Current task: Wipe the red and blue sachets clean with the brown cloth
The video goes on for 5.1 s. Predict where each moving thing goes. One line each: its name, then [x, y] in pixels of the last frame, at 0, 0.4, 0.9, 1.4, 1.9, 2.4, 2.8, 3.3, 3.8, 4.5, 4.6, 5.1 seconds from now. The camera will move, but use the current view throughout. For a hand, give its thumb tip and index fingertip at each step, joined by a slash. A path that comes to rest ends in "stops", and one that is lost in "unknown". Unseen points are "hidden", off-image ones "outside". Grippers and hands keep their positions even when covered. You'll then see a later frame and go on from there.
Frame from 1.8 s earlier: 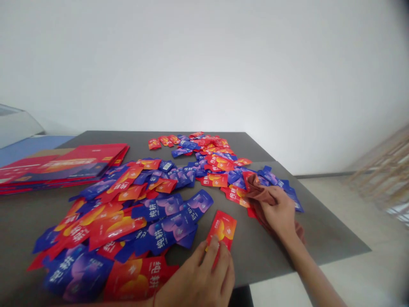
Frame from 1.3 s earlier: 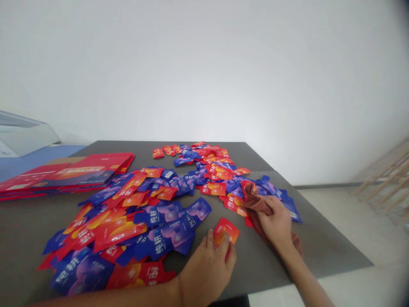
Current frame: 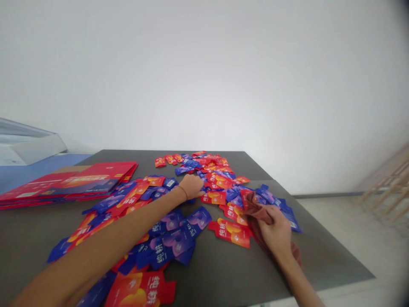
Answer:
brown cloth: [254, 211] [255, 213] [255, 213] [255, 213] [258, 213] [257, 214] [258, 216] [263, 217] [239, 263] [237, 239] [236, 239] [234, 275]
blue sachet: hidden hidden hidden [209, 199] [214, 259] [216, 246] [217, 274] [217, 270] [216, 274] [214, 275] [215, 273] [214, 255]
left hand: [203, 194]/[201, 186] [200, 192]/[201, 184] [197, 187]/[198, 180] [203, 190]/[202, 182] [222, 235]/[220, 230] [238, 279]/[235, 275] outside outside outside outside outside outside
right hand: [258, 214]/[254, 207] [259, 215]/[254, 207] [258, 215]/[253, 207] [258, 215]/[254, 208] [259, 215]/[255, 208] [261, 216]/[256, 207] [261, 217]/[256, 208] [269, 225]/[262, 211] [247, 274]/[229, 254] [222, 255]/[218, 248] [226, 251]/[218, 246] outside/[212, 306]

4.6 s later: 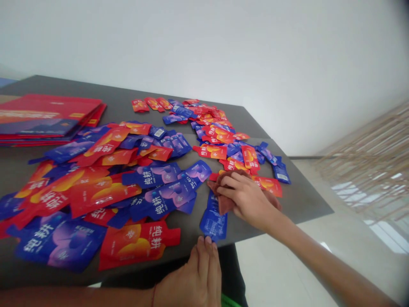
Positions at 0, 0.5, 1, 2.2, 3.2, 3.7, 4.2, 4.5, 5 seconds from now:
brown cloth: [235, 189] [233, 218] [235, 194] [255, 177] [255, 176] [254, 176] [254, 177] [262, 182] [257, 202]
blue sachet: [214, 217] [212, 203] [210, 221] [216, 214] hidden hidden hidden [211, 213] [211, 213]
left hand: [210, 277]/[218, 252] [209, 277]/[217, 257] [208, 277]/[217, 253] [213, 260]/[218, 248] unknown
right hand: [224, 199]/[216, 195] [211, 245]/[212, 240] [215, 211]/[216, 207] [258, 176]/[250, 167] [255, 175]/[250, 167] [256, 175]/[250, 167] [257, 178]/[251, 167] [263, 186]/[261, 174] [256, 205]/[252, 191]

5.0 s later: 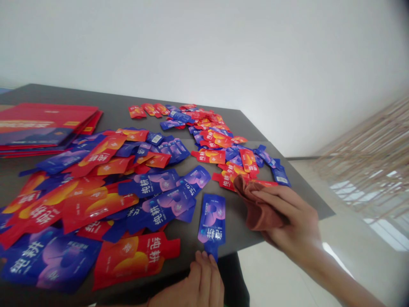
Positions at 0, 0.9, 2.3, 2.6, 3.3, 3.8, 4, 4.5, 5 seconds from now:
brown cloth: [259, 207] [229, 193] [251, 178] [244, 173] [245, 173] [242, 172] [242, 171] [242, 175] [241, 175]
blue sachet: [212, 220] [211, 223] [213, 220] [212, 219] [215, 225] [217, 229] [215, 223] [204, 223] [195, 232]
right hand: [258, 210]/[253, 197] [220, 207]/[208, 201] [251, 175]/[239, 169] [246, 175]/[237, 165] [246, 173]/[239, 167] stops

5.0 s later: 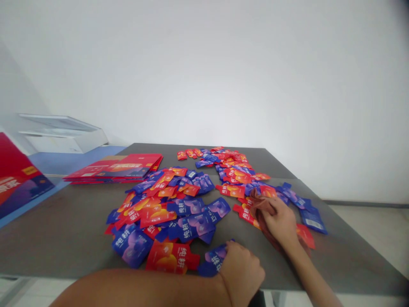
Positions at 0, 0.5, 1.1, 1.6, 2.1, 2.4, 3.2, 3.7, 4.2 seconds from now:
blue sachet: [215, 259] hidden hidden [180, 188] hidden hidden [185, 181] stops
red sachet: hidden hidden hidden hidden hidden hidden hidden [225, 152] [249, 195]
left hand: [253, 272]/[247, 266] [247, 269]/[241, 267] [189, 196]/[190, 189] [187, 196]/[190, 189] [195, 187]/[196, 182] [197, 185]/[197, 180] [233, 161]/[229, 157] [232, 147]/[228, 143] [254, 195]/[252, 196]

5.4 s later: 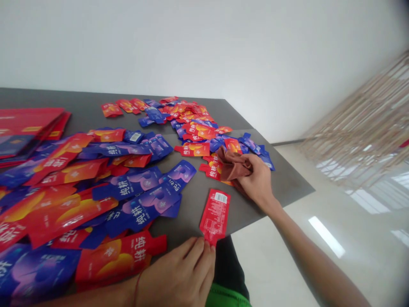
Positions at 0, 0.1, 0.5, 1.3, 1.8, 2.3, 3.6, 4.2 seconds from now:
brown cloth: [234, 168] [243, 166] [270, 177] [246, 202] [228, 218] [225, 194] [252, 174] [249, 173]
red sachet: [215, 214] [215, 215] [215, 215] [215, 215] [211, 201] [210, 221] [212, 214] [211, 214]
right hand: [239, 170]/[237, 160] [248, 166]/[246, 157] [274, 176]/[270, 165] [249, 206]/[231, 190] [215, 243]/[212, 234] [221, 205]/[214, 201] [256, 177]/[250, 162] [250, 171]/[247, 161]

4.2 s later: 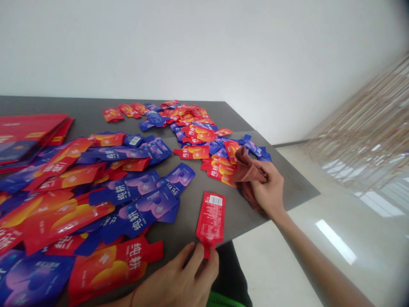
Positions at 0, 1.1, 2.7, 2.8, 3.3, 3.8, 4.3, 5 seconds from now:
red sachet: [211, 218] [211, 216] [201, 221] [203, 220] [208, 217] stops
left hand: [210, 285]/[216, 263] [206, 276]/[214, 258] [200, 276]/[211, 259] [202, 276]/[213, 259] [205, 280]/[214, 257] [200, 277]/[209, 262] [200, 276]/[210, 260] [201, 273]/[211, 259]

